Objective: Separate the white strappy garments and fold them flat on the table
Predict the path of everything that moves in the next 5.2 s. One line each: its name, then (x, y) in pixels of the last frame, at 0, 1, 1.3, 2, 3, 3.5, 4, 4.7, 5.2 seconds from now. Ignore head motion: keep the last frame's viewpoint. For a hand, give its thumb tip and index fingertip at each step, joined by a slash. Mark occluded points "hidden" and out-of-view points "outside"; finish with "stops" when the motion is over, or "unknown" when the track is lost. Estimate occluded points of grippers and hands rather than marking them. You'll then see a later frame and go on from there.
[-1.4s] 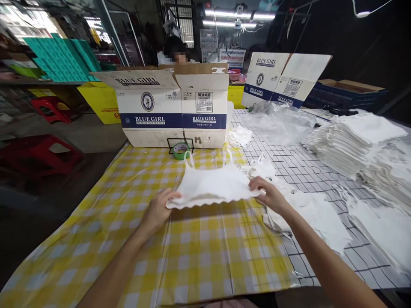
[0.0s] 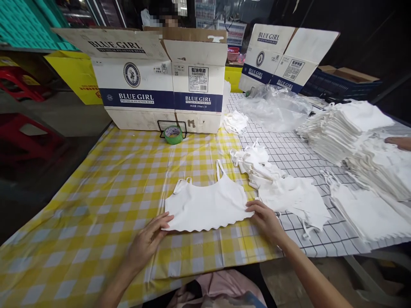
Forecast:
white strappy camisole top: (207, 206) (209, 204) (209, 204) (208, 203) (208, 203) (206, 204) (209, 201) (216, 201) (213, 201)
left hand: (165, 231)/(169, 230) (176, 187)/(176, 189) (176, 187)/(177, 189) (176, 188)/(175, 186) (180, 209)/(180, 196) (221, 229)/(231, 221) (237, 214)/(234, 222) (242, 214)/(244, 210) (240, 215)/(240, 221)
right hand: (254, 213)/(247, 212) (245, 183)/(245, 189) (247, 182)/(247, 191) (246, 185)/(244, 188) (235, 240)/(239, 241) (241, 256)/(241, 262) (265, 229)/(262, 231) (265, 210)/(262, 205) (261, 202)/(254, 194)

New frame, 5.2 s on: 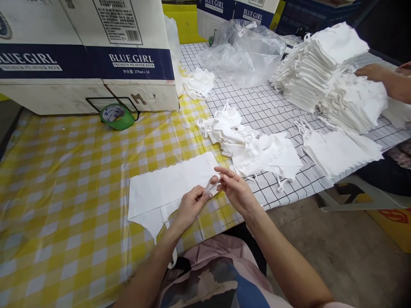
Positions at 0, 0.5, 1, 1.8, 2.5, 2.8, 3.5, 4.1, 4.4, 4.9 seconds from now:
white strappy camisole top: (171, 190) (180, 186) (176, 190) (170, 188) (170, 189) (169, 189) (170, 191) (171, 191) (176, 189) (172, 189)
left hand: (209, 194)/(211, 199) (176, 189)/(179, 183) (142, 214)/(148, 209) (161, 204)/(161, 210) (163, 211)/(165, 213) (159, 211)/(165, 211) (133, 219)/(156, 210) (129, 213)/(131, 210) (135, 183)/(130, 184) (136, 189)/(133, 185)
right hand: (225, 176)/(217, 169) (233, 192)/(231, 189) (168, 241)/(171, 234) (188, 197)/(189, 197) (195, 189)/(191, 182) (196, 189)/(189, 184) (175, 263)/(159, 268) (209, 184)/(205, 178) (210, 163)/(213, 155) (208, 164)/(207, 160)

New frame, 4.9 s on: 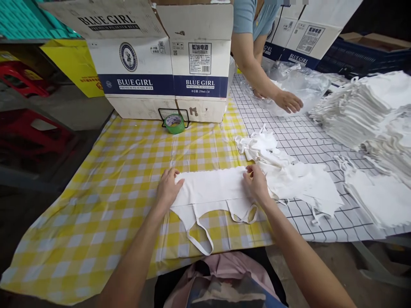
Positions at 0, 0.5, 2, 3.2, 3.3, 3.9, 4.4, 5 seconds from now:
left hand: (183, 181)/(181, 177) (195, 204)/(196, 200) (203, 164)/(199, 166) (202, 167)/(200, 169) (201, 167)/(200, 170) (202, 172)/(199, 175) (211, 169)/(211, 169) (205, 175)/(208, 176)
right hand: (245, 175)/(245, 172) (231, 203)/(229, 204) (222, 164)/(223, 165) (225, 186)/(219, 184) (228, 187)/(220, 184) (228, 202)/(221, 199) (218, 173)/(214, 173) (230, 171)/(230, 174)

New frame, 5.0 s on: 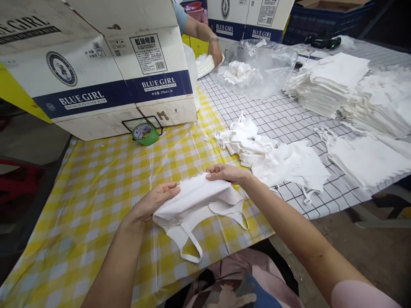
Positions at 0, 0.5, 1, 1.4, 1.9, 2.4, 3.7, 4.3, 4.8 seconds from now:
white strappy camisole top: (198, 200) (200, 205) (205, 220) (218, 233) (192, 178) (202, 210) (204, 217) (205, 220) (205, 222)
left hand: (183, 190)/(188, 188) (181, 197)/(185, 198) (167, 232)/(169, 232) outside (128, 198)/(129, 192) (162, 247)/(169, 238) (172, 256)/(167, 245) (161, 261)/(163, 259) (171, 260)/(166, 252)
right hand: (209, 178)/(211, 180) (219, 183)/(220, 183) (250, 213)/(257, 216) (253, 184)/(252, 188) (262, 152)/(254, 154) (257, 213)/(246, 211) (264, 242)/(251, 235) stops

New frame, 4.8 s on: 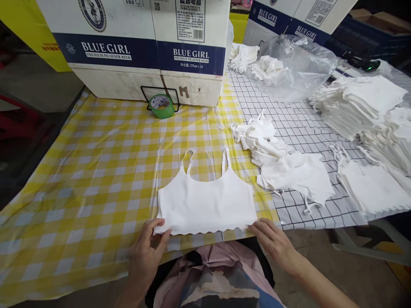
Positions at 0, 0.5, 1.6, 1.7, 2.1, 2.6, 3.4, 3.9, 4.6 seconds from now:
white strappy camisole top: (206, 205) (207, 206) (214, 220) (219, 203) (208, 170) (206, 169) (205, 169) (206, 169) (218, 168)
left hand: (167, 231)/(164, 222) (160, 233)/(168, 223) (116, 198)/(127, 186) (136, 175)/(145, 168) (173, 151)/(173, 156) (169, 150)/(169, 155) (168, 150)/(171, 154) (171, 164)/(172, 160) (206, 190)/(212, 187)
right hand: (261, 235)/(248, 228) (258, 234)/(248, 226) (313, 199)/(301, 195) (292, 171)/(283, 169) (245, 150)/(250, 153) (246, 145)/(252, 150) (239, 151)/(245, 154) (242, 158)/(243, 158) (248, 163)/(247, 154)

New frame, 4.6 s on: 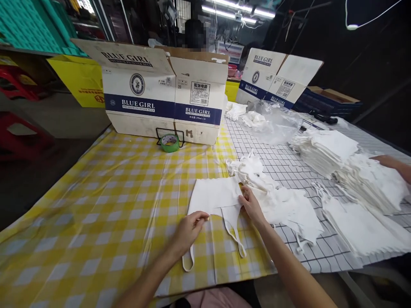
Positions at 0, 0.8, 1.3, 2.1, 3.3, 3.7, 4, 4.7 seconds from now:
white strappy camisole top: (215, 198) (208, 194) (210, 197) (217, 198) (210, 197) (205, 196) stops
left hand: (204, 220)/(210, 218) (206, 215)/(206, 214) (207, 216)/(205, 215) (197, 204)/(196, 207) (180, 192)/(179, 194) (173, 195)/(174, 192) (172, 199)/(173, 192) (195, 196)/(194, 187)
right hand: (242, 195)/(241, 187) (211, 207)/(205, 204) (223, 217)/(221, 213) (241, 197)/(239, 199) (245, 197)/(243, 194) (240, 191)/(238, 185) (237, 191)/(233, 189) (211, 185)/(206, 193)

